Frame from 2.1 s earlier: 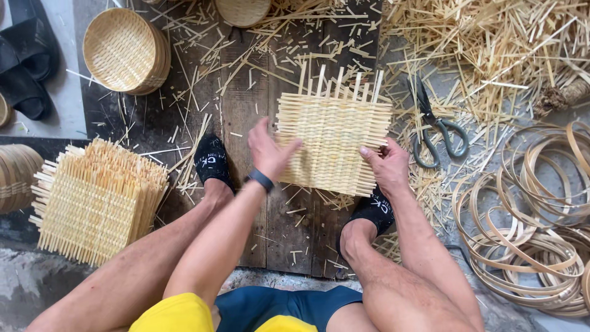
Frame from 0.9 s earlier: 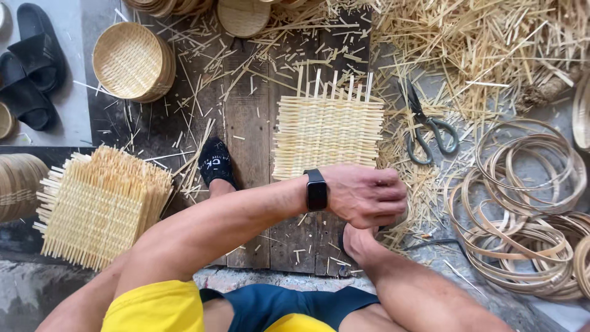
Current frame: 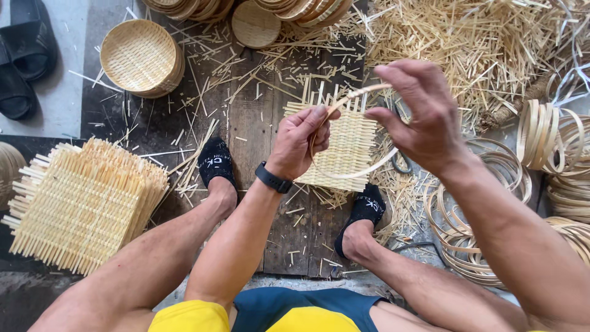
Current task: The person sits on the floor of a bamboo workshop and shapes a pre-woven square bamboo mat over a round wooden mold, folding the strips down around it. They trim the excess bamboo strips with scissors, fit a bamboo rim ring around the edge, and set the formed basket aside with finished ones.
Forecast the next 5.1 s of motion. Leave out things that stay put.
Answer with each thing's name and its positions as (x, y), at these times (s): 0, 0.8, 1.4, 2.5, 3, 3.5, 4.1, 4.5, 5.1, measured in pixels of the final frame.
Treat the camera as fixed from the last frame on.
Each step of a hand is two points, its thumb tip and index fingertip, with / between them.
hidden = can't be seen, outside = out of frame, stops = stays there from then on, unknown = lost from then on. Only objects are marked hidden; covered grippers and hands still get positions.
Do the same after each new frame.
square woven bamboo mat: (339, 143) (339, 143) (339, 143) (339, 143) (339, 143) (339, 143) (341, 136) (326, 155) (319, 157)
bamboo rim ring: (358, 132) (374, 189) (347, 144) (320, 151) (322, 152) (323, 154) (333, 160) (323, 161) (321, 154)
left hand: (320, 110)/(335, 118) (324, 93)/(330, 141) (307, 96)/(311, 108) (288, 145)/(283, 139) (286, 147)/(283, 142) (288, 147)/(286, 143) (327, 127)/(327, 124) (326, 125)/(324, 127) (335, 135)/(332, 120)
right hand: (370, 110)/(381, 76) (339, 140)/(345, 140) (397, 107)/(384, 121) (354, 153)/(357, 148) (354, 152)/(356, 147) (353, 154)/(358, 150) (307, 181)/(305, 152) (332, 129)/(330, 126) (408, 111)/(410, 124)

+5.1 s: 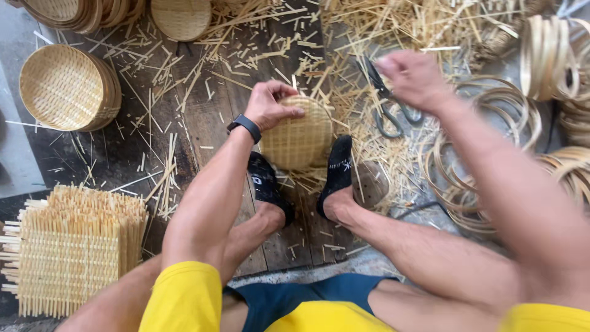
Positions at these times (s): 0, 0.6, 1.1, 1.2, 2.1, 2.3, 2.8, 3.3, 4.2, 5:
square woven bamboo mat: (296, 136) (308, 98) (308, 98) (308, 98) (325, 138) (337, 151) (325, 167) (315, 177) (257, 154) (256, 118)
round dark wooden mold: hidden (299, 128) (303, 128) (299, 132) (292, 131) (304, 138) (301, 138) (300, 139) (294, 139) (291, 134)
large metal scissors: (384, 95) (384, 95) (388, 125) (400, 130) (365, 125) (351, 122) (351, 115) (346, 116) stops
left hand: (305, 109)/(299, 92) (297, 145)/(303, 129) (323, 153)/(317, 110) (320, 154)/(317, 111) (301, 157)/(301, 116) (309, 163)/(318, 124) (300, 164)/(317, 124) (310, 160)/(306, 116) (308, 158)/(302, 118) (312, 149)/(289, 109)
right hand: (381, 62)/(388, 76) (387, 127)/(402, 105) (383, 156)/(385, 145) (381, 155)/(388, 154) (357, 142)/(374, 134) (362, 139)/(378, 128) (364, 125)/(372, 118) (365, 122)/(372, 117) (360, 118)/(371, 115) (360, 116)/(368, 114)

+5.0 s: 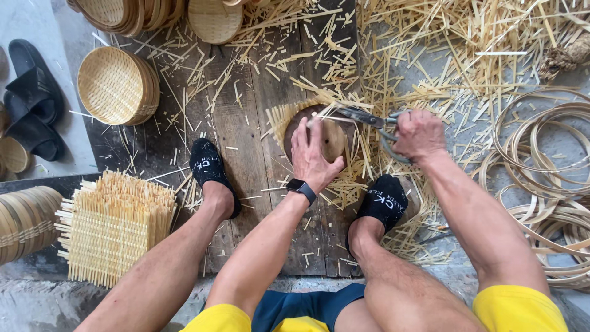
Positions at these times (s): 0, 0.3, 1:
square woven bamboo mat: (286, 120) (298, 106) (333, 109)
round dark wooden mold: (320, 140) (324, 139) (329, 152)
large metal scissors: (380, 124) (374, 121) (432, 107)
left hand: (340, 158)/(317, 116) (342, 162)/(329, 116) (325, 126)/(322, 113)
right hand: (399, 124)/(409, 123) (394, 127)/(406, 121) (366, 138)/(373, 121)

